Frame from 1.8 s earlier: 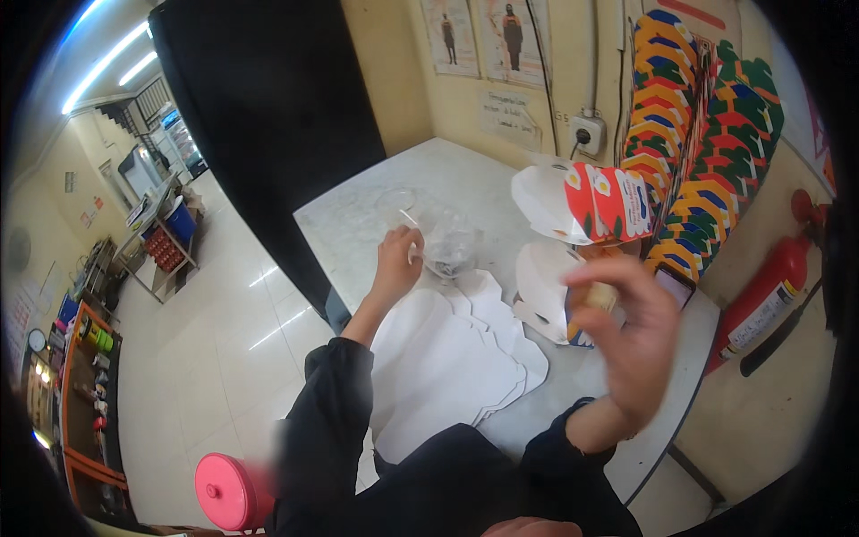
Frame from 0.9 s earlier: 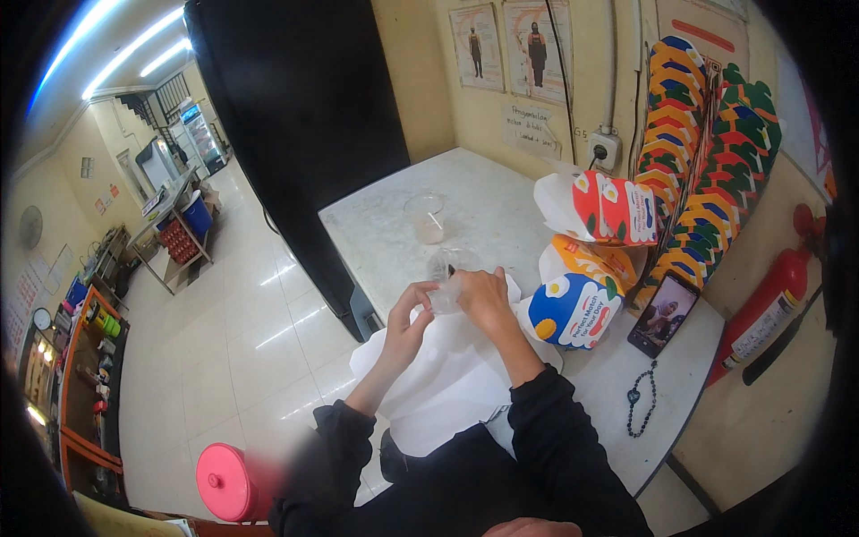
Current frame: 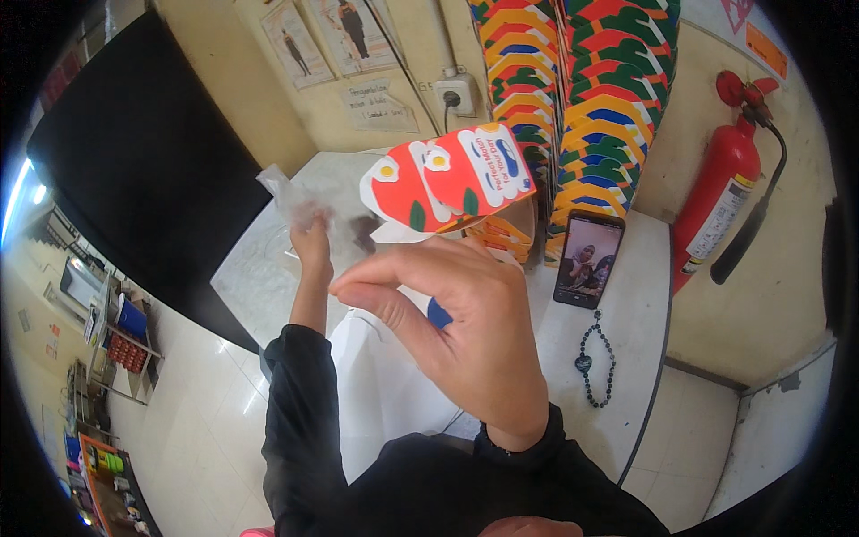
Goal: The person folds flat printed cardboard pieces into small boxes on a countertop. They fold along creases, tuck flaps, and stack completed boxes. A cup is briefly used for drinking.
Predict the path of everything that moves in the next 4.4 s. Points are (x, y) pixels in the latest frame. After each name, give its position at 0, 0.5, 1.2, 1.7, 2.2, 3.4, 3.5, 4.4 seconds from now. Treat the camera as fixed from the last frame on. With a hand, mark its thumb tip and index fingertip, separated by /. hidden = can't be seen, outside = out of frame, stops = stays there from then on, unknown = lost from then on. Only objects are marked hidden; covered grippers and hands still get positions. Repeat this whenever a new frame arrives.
clear plastic bag: (326, 222) (343, 208) (371, 188) stops
folded colorful cardboard box: (455, 301) (455, 301) (548, 343) (543, 342) (547, 342) (478, 230) stops
left hand: (325, 211)/(315, 203) (399, 456)/(409, 400) outside outside outside (380, 505)/(358, 462) (405, 490)/(387, 442) (335, 452)/(337, 424)
right hand: (363, 293)/(358, 276) outside/(228, 512) (547, 409)/(551, 371) (570, 378)/(575, 357) (580, 325)/(577, 311) (408, 457)/(396, 441) (413, 452)/(397, 431) (352, 416)/(353, 415)

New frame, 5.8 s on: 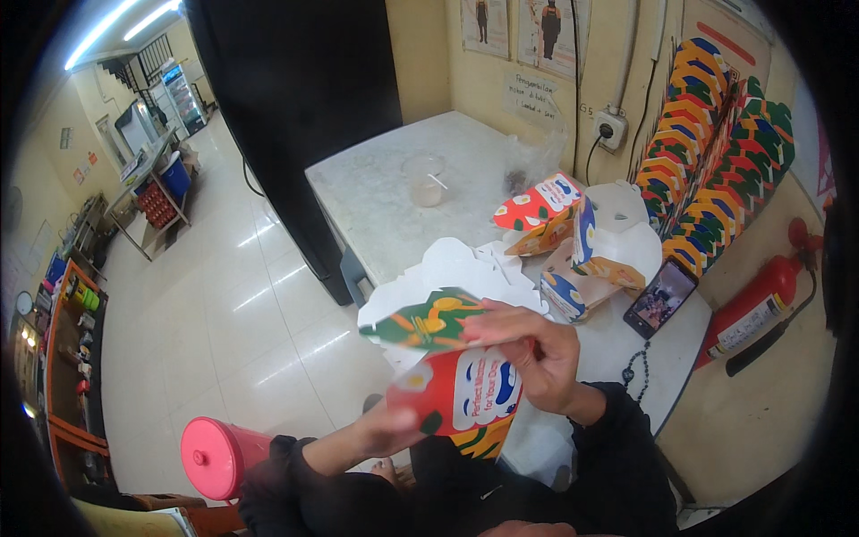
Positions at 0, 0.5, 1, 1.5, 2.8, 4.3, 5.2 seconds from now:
printed cardboard box blank: (450, 376) (438, 325) (395, 292) (397, 291) (386, 331) (440, 363) (427, 354)
left hand: (431, 428)/(463, 369) (384, 438)/(411, 361) (412, 408)/(417, 383) (409, 411)/(410, 393) (434, 406)/(427, 351) (435, 405)/(431, 371) (449, 401)/(438, 376)
right hand: (500, 349)/(483, 343) (489, 418)/(494, 404) (489, 407)/(502, 398) (485, 399)/(507, 399) (478, 385)/(480, 307) (477, 423)/(469, 394) (471, 393)/(459, 374)

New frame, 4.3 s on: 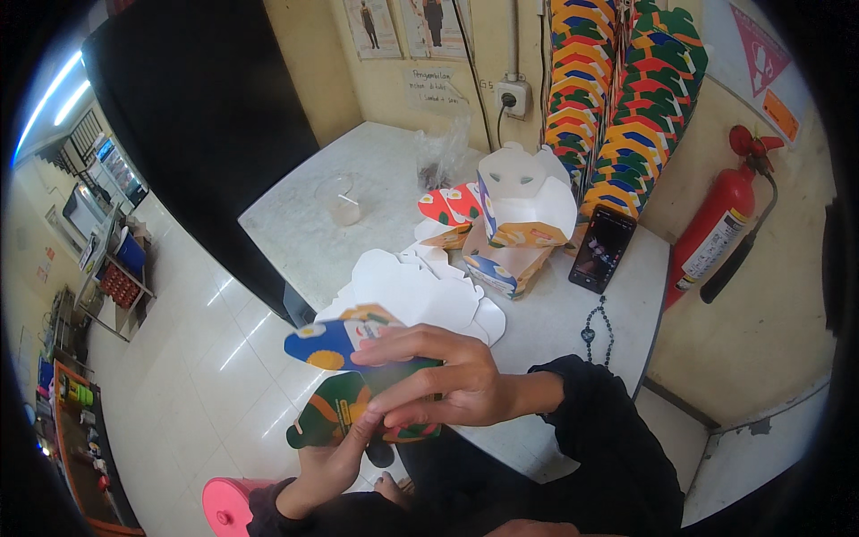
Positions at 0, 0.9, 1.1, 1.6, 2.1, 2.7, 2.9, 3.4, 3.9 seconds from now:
printed cardboard box blank: (369, 376) (354, 370) (354, 365) (345, 369) (351, 369) (381, 355) (389, 366) (384, 386) (365, 352)
left hand: (368, 417)/(358, 386) (375, 411)/(359, 390) (372, 420)/(356, 397) (382, 431)/(376, 415) (380, 425)/(369, 403) (407, 455)/(408, 435) (415, 480)/(415, 411) (357, 391)/(371, 366) (380, 419)/(385, 391)
right hand: (395, 429)/(372, 404) (384, 401)/(356, 387) (377, 400)/(348, 384) (394, 432)/(342, 373) (392, 419)/(355, 383) (431, 427)/(373, 305) (442, 426)/(372, 341) (452, 471)/(373, 454) (386, 410)/(342, 336)

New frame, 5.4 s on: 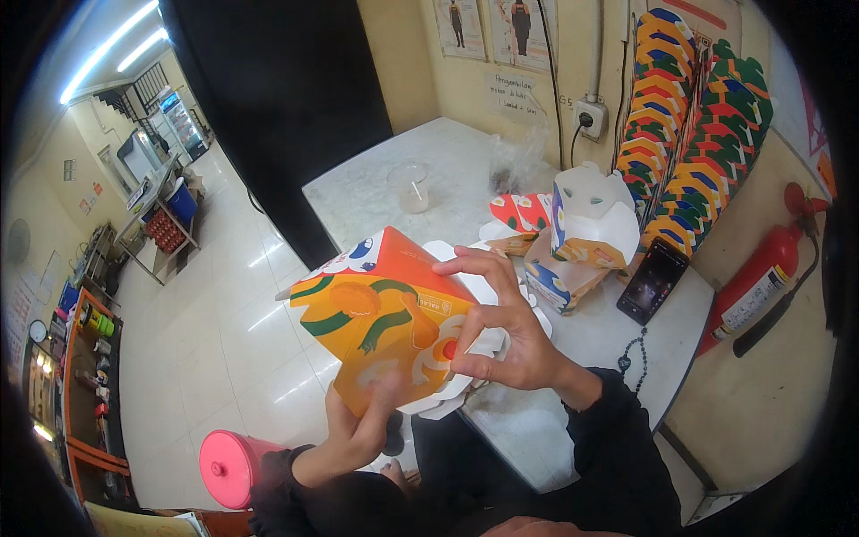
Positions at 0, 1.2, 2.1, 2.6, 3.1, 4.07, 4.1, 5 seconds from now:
printed cardboard box blank: (389, 322) (385, 346) (426, 369) (404, 373) (404, 384) (398, 365) (405, 379) (611, 154)
left hand: (389, 378)/(389, 352) (403, 392)/(406, 349) (432, 403)/(436, 360) (410, 383)/(401, 345) (409, 383)/(398, 350) (411, 436)/(422, 400) (415, 447)/(436, 410) (459, 409)/(453, 350)
right hand: (448, 369)/(468, 360) (438, 377)/(443, 325) (471, 335)/(466, 330) (429, 375)/(423, 357) (433, 362)/(414, 344) (424, 424)/(401, 336) (437, 434)/(405, 335) (570, 201)/(664, 155)

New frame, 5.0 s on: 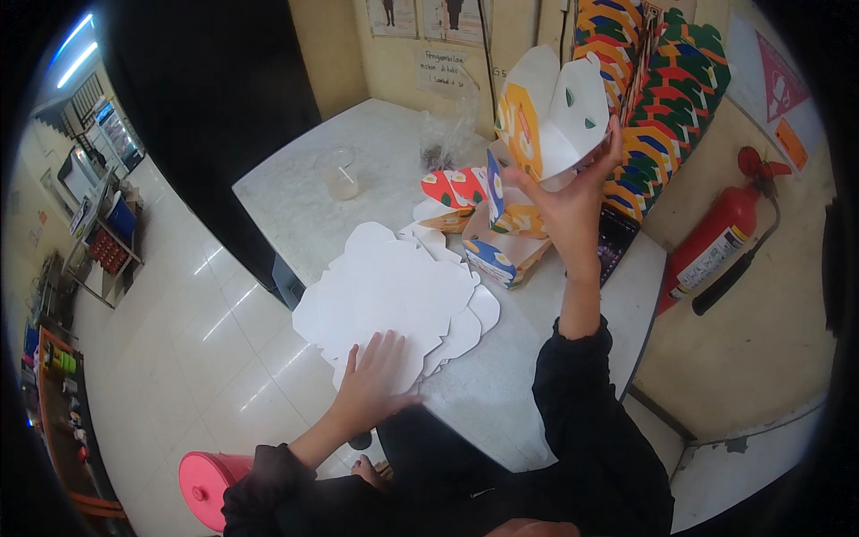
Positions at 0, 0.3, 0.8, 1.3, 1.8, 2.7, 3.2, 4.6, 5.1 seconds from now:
folded colorful cardboard box: (517, 208) (517, 208) (522, 228) (516, 233) (523, 224) stops
printed cardboard box blank: (550, 118) (542, 138) (547, 193) (492, 356) stops
printed cardboard box blank: (380, 306) (384, 305) (359, 272) (310, 233) (409, 256) (373, 355) (340, 343) (267, 344) (303, 291)
left hand: (416, 399)/(399, 340) (391, 376)/(397, 340) (309, 337)/(315, 321) (258, 352)/(256, 322) (342, 391)/(344, 363) (368, 411)/(358, 386) (281, 469)/(320, 366) (352, 480)/(370, 416) (348, 378)/(343, 349)
right hand: (506, 173)/(609, 119) (510, 185)/(599, 116) (542, 179)/(615, 121) (516, 236)/(530, 183) (392, 366)/(406, 227) (433, 364)/(406, 360) (408, 403)/(400, 410) (393, 433)/(397, 396) (382, 375)/(355, 310)

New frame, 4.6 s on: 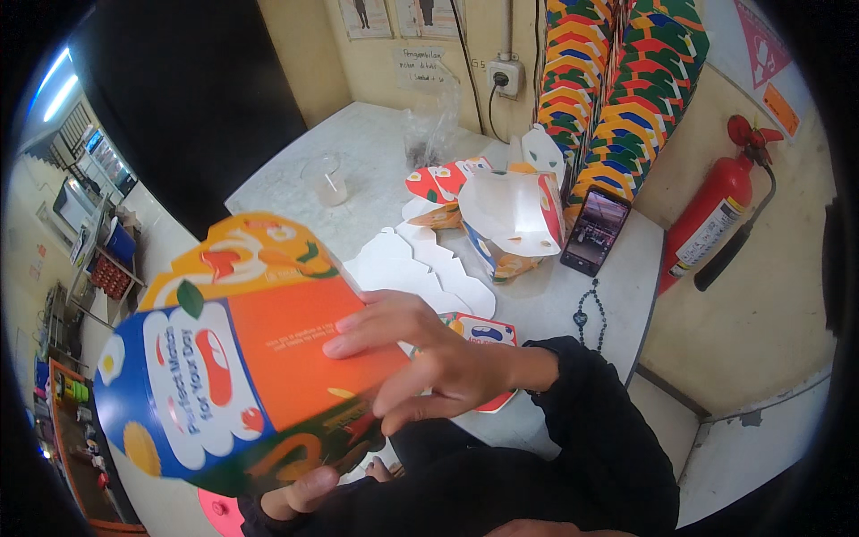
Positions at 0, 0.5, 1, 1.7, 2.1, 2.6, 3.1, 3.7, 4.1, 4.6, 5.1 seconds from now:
printed cardboard box blank: (262, 356) (290, 303) (332, 327) (338, 361) (346, 377) (345, 375) (332, 366) (327, 371) (336, 381) (353, 331) (345, 367)
left hand: (353, 483)/(369, 419) (343, 384)/(337, 356) (394, 411)/(388, 367) (348, 400)/(339, 369) (354, 391)/(340, 363) (357, 398)/(338, 364) (351, 401)/(319, 390) (361, 423)/(339, 395) (336, 462)/(333, 370) (363, 400)/(367, 362) (360, 446)/(377, 370)
right hand: (387, 435)/(386, 398) (374, 378)/(341, 316) (378, 398)/(342, 369) (372, 388)/(353, 377) (363, 386)/(339, 350) (371, 381)/(342, 360) (358, 390)/(325, 366) (373, 394)/(331, 374) (406, 436)/(384, 449) (372, 386)/(332, 291) (392, 391)/(374, 368)

